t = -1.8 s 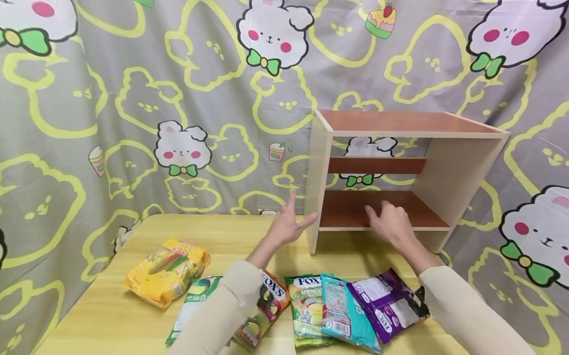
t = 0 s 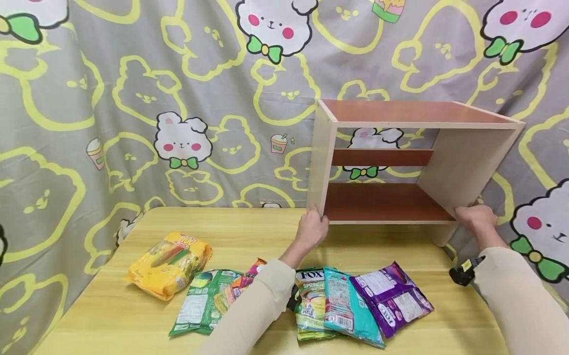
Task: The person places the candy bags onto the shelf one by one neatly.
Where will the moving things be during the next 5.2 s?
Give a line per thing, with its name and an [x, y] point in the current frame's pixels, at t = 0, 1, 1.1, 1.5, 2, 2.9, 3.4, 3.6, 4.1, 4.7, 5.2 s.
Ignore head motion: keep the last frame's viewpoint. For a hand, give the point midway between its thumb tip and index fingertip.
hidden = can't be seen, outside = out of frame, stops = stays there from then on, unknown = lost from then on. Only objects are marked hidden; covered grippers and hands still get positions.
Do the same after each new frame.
small wooden shelf with brown boards: [400, 169] [399, 168] [399, 169] [399, 168] [399, 168] [396, 169] [381, 169] [371, 169] [343, 168] [313, 167] [301, 167]
left hand: [323, 213] [325, 222] [325, 222] [326, 223] [325, 222] [321, 224] [302, 224] [292, 224] [267, 224] [241, 222] [231, 221]

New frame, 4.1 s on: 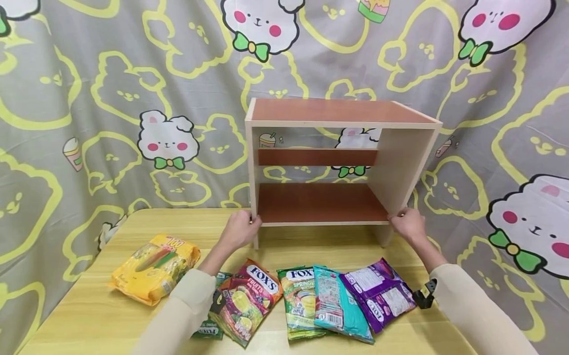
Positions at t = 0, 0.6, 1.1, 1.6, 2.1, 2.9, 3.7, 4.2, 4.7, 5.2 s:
small wooden shelf with brown boards: [332, 167] [302, 166] [291, 166] stops
left hand: [256, 224] [230, 223] [219, 222] [218, 222] [215, 221] [216, 220] [218, 212] stops
right hand: [395, 220] [369, 221] [359, 220] [359, 220] [358, 219] [355, 219] [356, 219] [356, 220] [355, 220] [357, 226]

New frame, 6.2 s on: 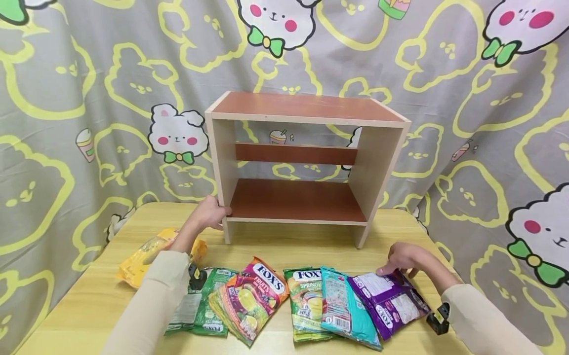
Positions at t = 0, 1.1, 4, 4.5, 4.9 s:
purple Fox's berries candy bag: [389, 300] [388, 287] [391, 279] [397, 267] [402, 258]

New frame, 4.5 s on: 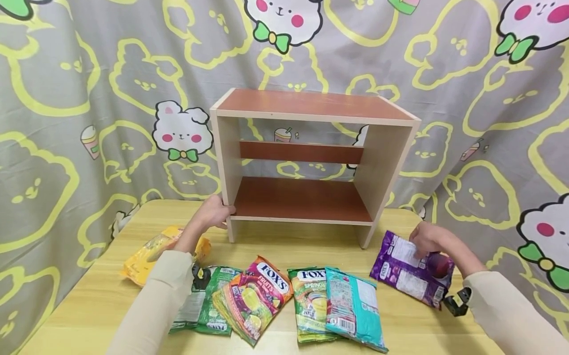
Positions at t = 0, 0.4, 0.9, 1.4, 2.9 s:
purple Fox's berries candy bag: [404, 269] [409, 260] [415, 248] [406, 259] [397, 272]

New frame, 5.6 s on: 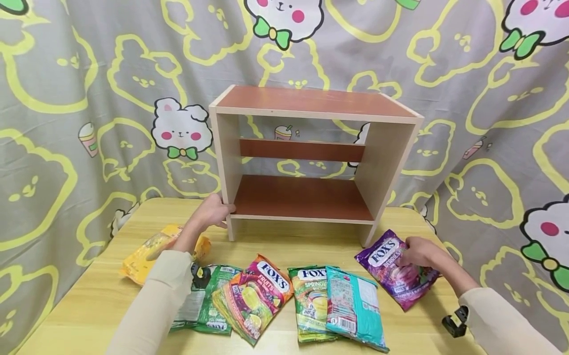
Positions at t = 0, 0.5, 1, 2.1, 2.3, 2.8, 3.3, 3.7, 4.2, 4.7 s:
purple Fox's berries candy bag: [397, 269] [396, 268] [396, 266] [391, 261] [383, 257] [350, 250] [325, 239] [313, 220] [306, 189] [310, 136]
right hand: [405, 255] [405, 252] [403, 254] [390, 245] [381, 243] [348, 235] [324, 223] [313, 206] [310, 164] [319, 109]

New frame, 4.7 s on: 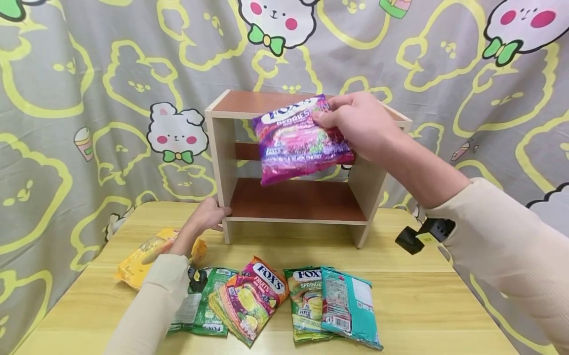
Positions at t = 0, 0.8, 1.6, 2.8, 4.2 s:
purple Fox's berries candy bag: [303, 139] [320, 110] [313, 108] [309, 104] [305, 104]
right hand: [312, 113] [339, 89] [332, 90] [326, 105] [304, 122]

